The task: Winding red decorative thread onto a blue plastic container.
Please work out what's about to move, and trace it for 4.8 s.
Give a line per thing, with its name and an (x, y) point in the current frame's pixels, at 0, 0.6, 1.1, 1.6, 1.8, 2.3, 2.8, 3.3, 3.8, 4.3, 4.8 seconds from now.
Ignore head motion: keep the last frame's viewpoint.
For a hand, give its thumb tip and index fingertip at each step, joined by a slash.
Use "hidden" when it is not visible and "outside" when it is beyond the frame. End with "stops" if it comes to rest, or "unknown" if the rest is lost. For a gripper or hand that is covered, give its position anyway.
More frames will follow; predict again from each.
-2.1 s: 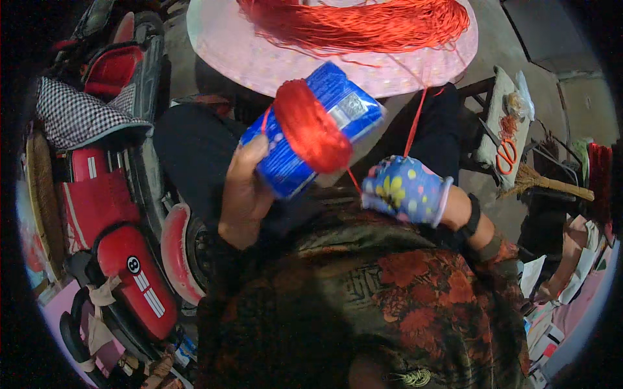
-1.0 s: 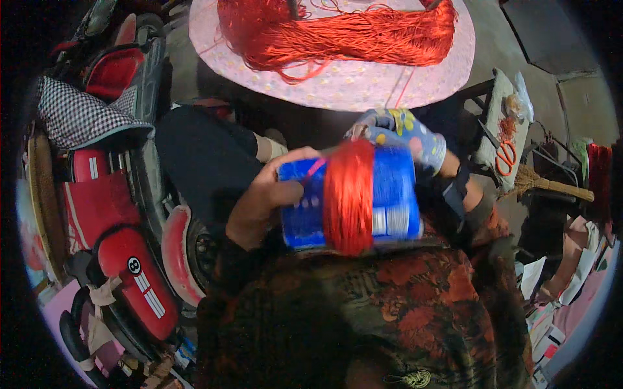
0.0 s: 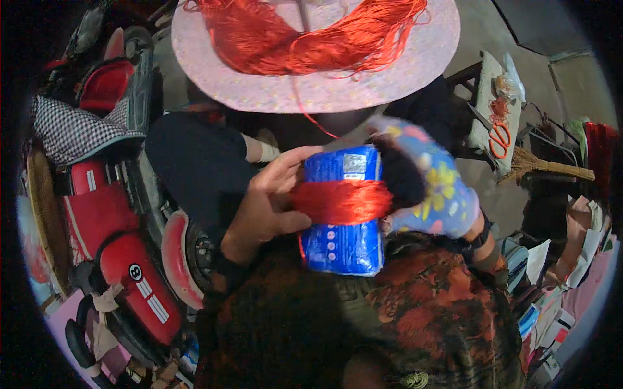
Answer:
blue plastic package: (342, 209) (317, 218) (335, 215) (343, 227) (344, 227) (344, 239) (347, 251) (345, 247) (339, 211) (256, 213) (257, 240)
small red thread coil: (342, 201) (328, 212) (338, 209) (337, 196) (337, 200) (332, 186) (334, 194) (326, 182) (351, 123) (425, 105) (384, 134)
left hand: (315, 227)/(314, 149) (303, 235)/(308, 154) (313, 228)/(310, 149) (308, 217)/(315, 167) (309, 227)/(314, 156) (299, 214)/(313, 149) (297, 222)/(318, 162) (296, 203)/(319, 149) (299, 189)/(315, 127) (259, 223)/(266, 146) (283, 227)/(305, 172)
right hand: (383, 231)/(379, 140) (435, 363)/(410, 368) (384, 258)/(376, 128) (369, 226)/(356, 154) (364, 245)/(340, 150) (360, 224)/(340, 154) (376, 238)/(345, 160) (354, 224)/(325, 145) (364, 139)/(356, 96) (450, 93)/(434, 67) (389, 142)/(382, 106)

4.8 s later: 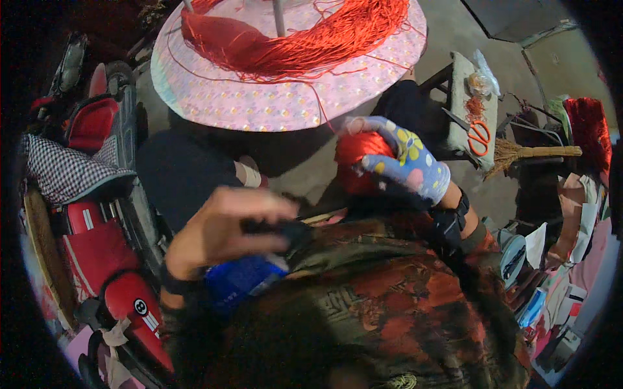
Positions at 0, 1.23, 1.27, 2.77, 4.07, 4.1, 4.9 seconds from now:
small red thread coil: (361, 156) (302, 173) (300, 171) (296, 161) (292, 155) stops
left hand: (276, 252)/(290, 200) (342, 195)/(322, 117) (345, 193)/(319, 114) (321, 175)/(317, 174) (319, 168)/(315, 167) stops
right hand: (366, 163)/(357, 129) (318, 180)/(319, 167) (310, 183)/(312, 170) (477, 107)/(481, 107) (491, 119)/(490, 117) (491, 119)/(491, 117) (492, 108)/(493, 110)

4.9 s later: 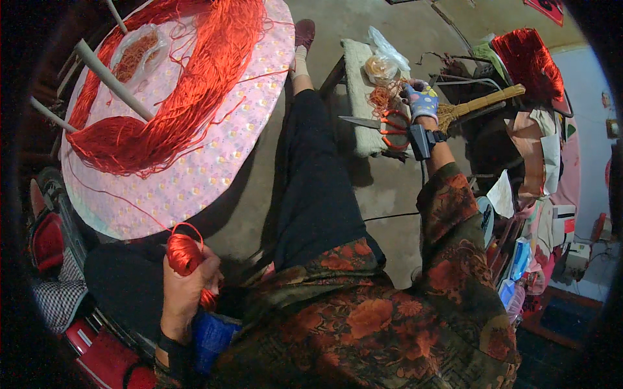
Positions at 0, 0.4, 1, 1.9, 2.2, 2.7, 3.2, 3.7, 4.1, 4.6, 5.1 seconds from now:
small red thread coil: (186, 258) (185, 257) (182, 258) (182, 257) (182, 258) (180, 262) (174, 268) (177, 264) (169, 268) (171, 266) (189, 269)
thin rubber band: hidden hidden hidden hidden hidden (406, 101) (373, 99) (227, 233) (192, 246) (202, 253) (210, 251)
left hand: (214, 257)/(211, 258) (213, 257)/(208, 255) (210, 257)/(207, 257) (211, 256)/(208, 258) (212, 256)/(208, 259) (209, 260)/(205, 264) (203, 262)/(200, 263) (205, 265)/(202, 245) (190, 263)/(192, 259) (194, 260)/(197, 261) (213, 268)/(213, 271)
right hand: (403, 84)/(406, 85) (406, 90)/(406, 86) (384, 98)/(389, 95) (412, 88)/(409, 86) (412, 88)/(409, 88) (409, 89)/(405, 89) (397, 89)/(383, 86) (234, 217)/(231, 213) (213, 244)/(200, 228) (227, 257)/(215, 253) (228, 273)/(189, 221)

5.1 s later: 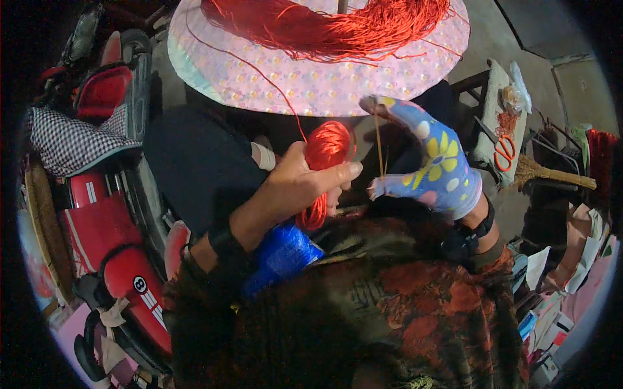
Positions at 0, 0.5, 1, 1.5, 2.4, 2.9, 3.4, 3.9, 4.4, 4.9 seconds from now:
small red thread coil: (324, 159) (316, 153) (299, 147) (302, 148) (330, 164) (316, 153) (345, 169) (322, 151) (312, 159) (321, 148)
thin rubber band: (380, 148) (369, 149) (334, 144) (338, 151) (355, 140) (330, 159) (355, 178) (336, 155) (353, 157) (364, 147)
left hand: (360, 168)/(348, 174) (350, 157)/(350, 161) (333, 134)/(353, 128) (329, 135)/(345, 125) (354, 178)/(351, 178) (341, 164)/(335, 170) (360, 180)/(352, 177) (350, 160)/(345, 158) (323, 137)/(338, 162) (348, 149)/(343, 167)
right hand: (379, 179)/(379, 109) (372, 157)/(364, 120) (332, 158)/(332, 124) (333, 170)/(334, 141) (353, 177)/(352, 107) (355, 177)/(359, 162) (376, 155)/(370, 160) (363, 175)/(360, 157) (370, 165)/(368, 153) (391, 134)/(386, 136)

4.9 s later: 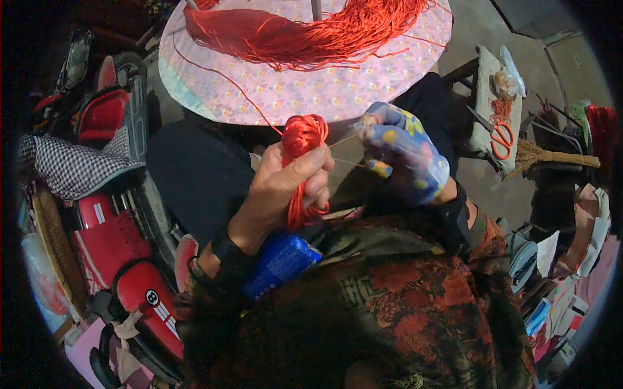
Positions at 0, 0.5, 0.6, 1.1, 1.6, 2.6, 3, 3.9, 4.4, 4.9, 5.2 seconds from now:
small red thread coil: (304, 156) (316, 159) (311, 156) (291, 144) (329, 157) (312, 167) (330, 170) (298, 157) (262, 150) (230, 173) (222, 177)
orange-handled scissors: (495, 133) (495, 133) (495, 133) (495, 133) (495, 133) (495, 133) (495, 133) (495, 133) (506, 141) (379, 184) (360, 193)
thin rubber band: (346, 151) (316, 159) (315, 155) (304, 145) (326, 162) (334, 166) (337, 168) hidden hidden hidden hidden
left hand: (329, 155)/(327, 172) (337, 169)/(335, 162) (335, 162)/(334, 158) (314, 141)/(317, 146) (342, 168)/(344, 164) (342, 169)/(335, 149) (336, 183)/(329, 159) (289, 137)/(302, 127) (227, 129)/(257, 119) (186, 147)/(215, 147) (174, 158)/(201, 159)
right hand: (371, 135)/(367, 137) (347, 186)/(330, 167) (349, 172)/(337, 150) (348, 170)/(345, 158) (359, 140)/(352, 129) (357, 238)/(334, 155) (379, 141)/(335, 114) (499, 131)/(498, 126) (502, 139)/(506, 129) (391, 205)/(374, 189) (379, 198)/(357, 210)

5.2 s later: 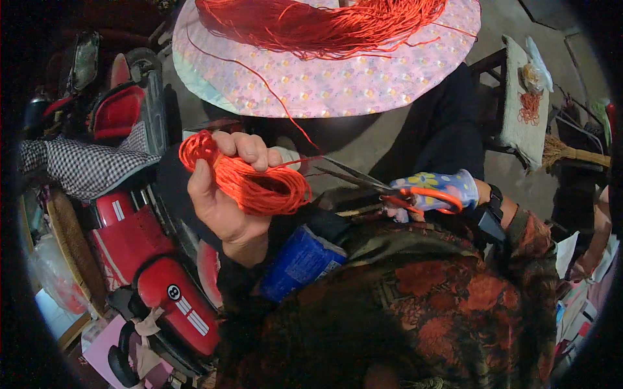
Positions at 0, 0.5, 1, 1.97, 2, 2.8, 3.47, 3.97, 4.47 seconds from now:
small red thread coil: (249, 180) (266, 171) (283, 190) (305, 190) (303, 193) (162, 203) hidden hidden hidden
orange-handled scissors: (394, 192) (349, 165) (377, 170) (523, 123) (521, 121) (521, 142) stops
left hand: (195, 161)/(226, 160) (222, 145)/(251, 144) (296, 175)/(288, 170) (303, 170)/(299, 173) (301, 171)/(300, 172) (127, 175)/(149, 168) (226, 282)/(203, 211) (264, 296)/(246, 264) (292, 286)/(273, 259)
right hand: (413, 197)/(389, 207) (376, 188)/(344, 180) (409, 174)/(374, 210) (525, 130)/(529, 121) (527, 130)/(529, 120) (389, 156)/(382, 151) (314, 255)/(288, 243) (325, 266)/(314, 258) (328, 253)/(315, 249)

